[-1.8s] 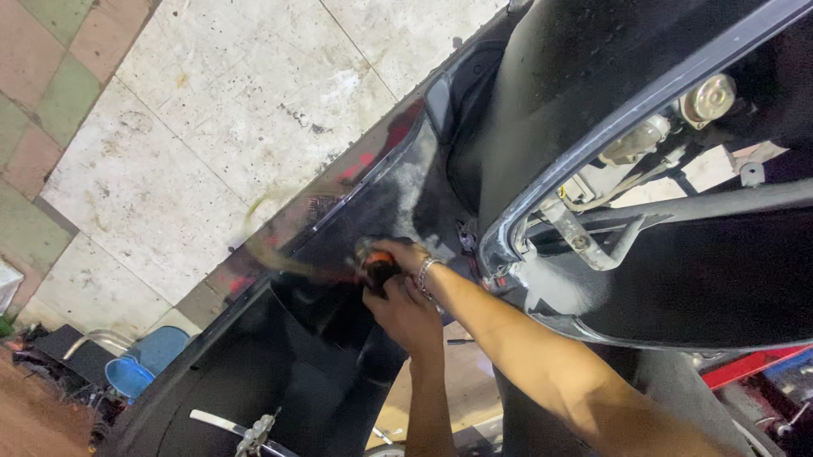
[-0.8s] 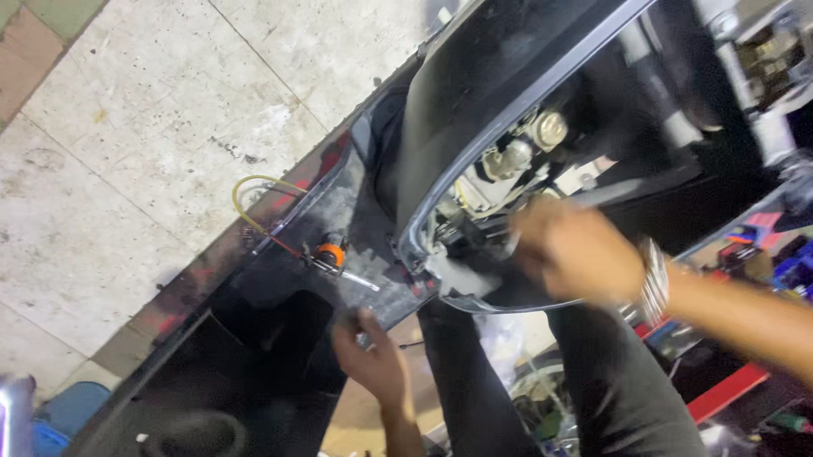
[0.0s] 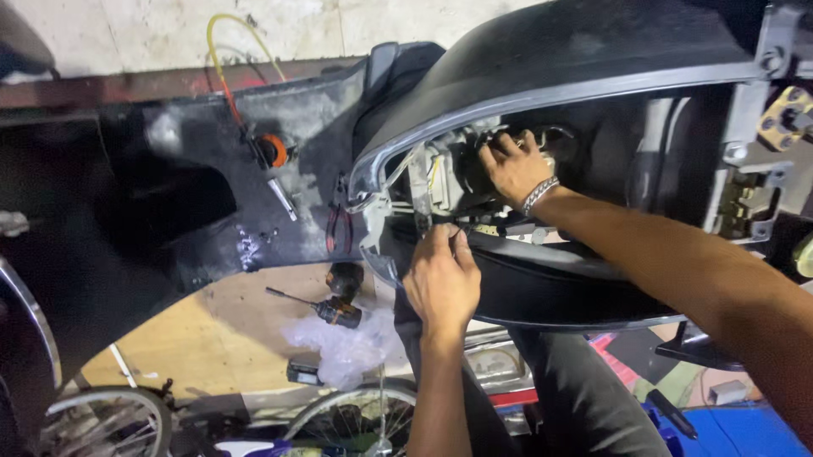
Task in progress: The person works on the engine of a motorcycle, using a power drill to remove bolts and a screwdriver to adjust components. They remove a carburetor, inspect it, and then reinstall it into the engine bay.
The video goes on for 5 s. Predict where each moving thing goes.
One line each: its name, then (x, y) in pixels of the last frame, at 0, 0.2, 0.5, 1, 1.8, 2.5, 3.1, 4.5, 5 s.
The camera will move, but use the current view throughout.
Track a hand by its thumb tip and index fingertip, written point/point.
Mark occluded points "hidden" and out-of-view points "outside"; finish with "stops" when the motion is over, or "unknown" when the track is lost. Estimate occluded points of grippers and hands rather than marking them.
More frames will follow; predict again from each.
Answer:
metal carburetor: (514, 155) (513, 154) (512, 154) (504, 161) (499, 167) (515, 193) (529, 209) (510, 196) (512, 194)
left hand: (459, 234)/(453, 235) (456, 232)/(450, 233) (454, 231)/(448, 232) (457, 234)/(452, 235) (487, 238)/(474, 216) (481, 204)/(474, 208) (474, 212)/(473, 214) (480, 212)/(482, 206) (474, 213)/(481, 199)
right hand: (492, 176)/(482, 147) (493, 187)/(487, 148) (498, 190)/(490, 151) (501, 190)/(492, 146) (505, 190)/(492, 147) (518, 209)/(502, 171) (530, 217)/(519, 184) (519, 213)/(512, 168) (520, 214)/(512, 171)

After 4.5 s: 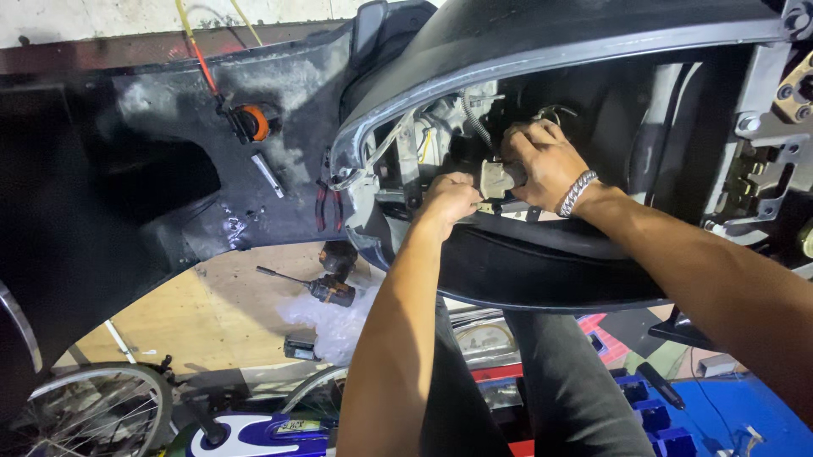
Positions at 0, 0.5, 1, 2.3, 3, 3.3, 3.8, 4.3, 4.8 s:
left hand: (475, 189)/(477, 183) (468, 190)/(476, 176) (474, 197)/(487, 179) (469, 184)/(477, 176) (469, 181)/(476, 169) (471, 191)/(475, 168) (469, 194)/(482, 186) (474, 177)/(477, 159) (461, 159)/(474, 168)

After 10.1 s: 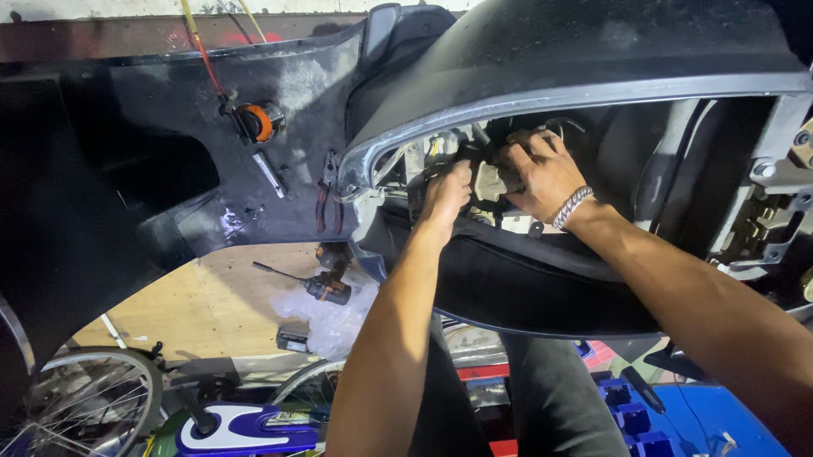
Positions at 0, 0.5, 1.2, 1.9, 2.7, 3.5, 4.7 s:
left hand: (466, 164)/(475, 174) (461, 165)/(469, 174) (465, 164)/(470, 159) (466, 167)/(464, 163) (475, 171)/(458, 165) (467, 166)/(455, 159) (459, 159)/(457, 156)
right hand: (504, 194)/(498, 149) (505, 193)/(498, 152) (510, 188)/(500, 140) (510, 181)/(510, 150) (519, 178)/(523, 161) (488, 172)/(508, 142) (491, 174)/(502, 144)

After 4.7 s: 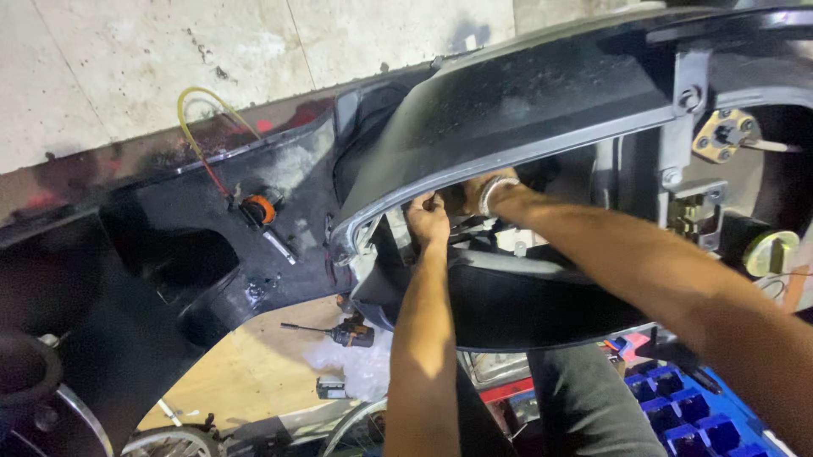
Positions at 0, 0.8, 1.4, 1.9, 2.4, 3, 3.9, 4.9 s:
left hand: (437, 193)/(435, 190) (432, 197)/(435, 203) (427, 189)/(411, 191) (430, 205)/(430, 210) (423, 208)/(440, 220) (424, 194)/(422, 192) (425, 192)/(441, 202) (418, 197)/(432, 192)

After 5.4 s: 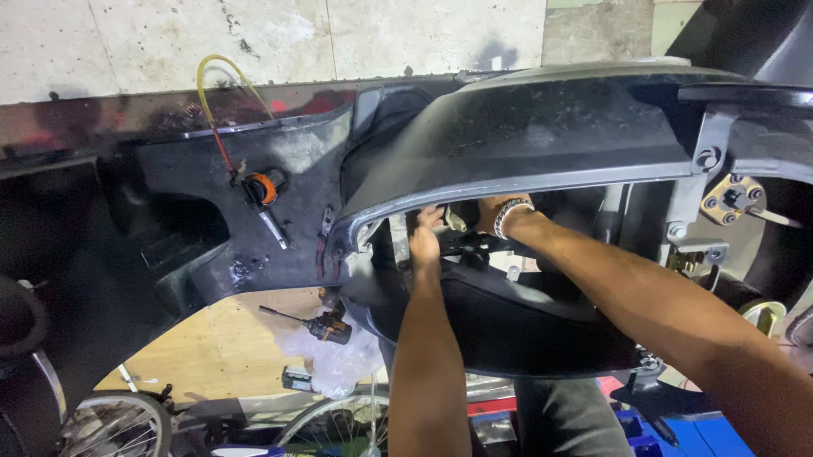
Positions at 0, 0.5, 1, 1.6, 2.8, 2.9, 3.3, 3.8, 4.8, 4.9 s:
metal carburetor: (464, 216) (464, 216) (467, 216) (511, 216) stops
left hand: (421, 214)/(439, 207) (441, 214)/(442, 210) (440, 214)/(437, 211) (420, 333)/(414, 317) (275, 243)/(288, 265) (293, 268)/(303, 295) (454, 315)/(449, 309) (454, 307)/(445, 298) (460, 281)/(449, 275) (459, 238)/(450, 236)
right hand: (475, 227)/(486, 199) (476, 227)/(483, 196) (485, 226)/(484, 196) outside (429, 365)/(429, 337) (451, 357)/(449, 327) (511, 356)/(516, 322) (527, 358)/(532, 336) (521, 339)/(531, 323) (521, 339)/(532, 324)

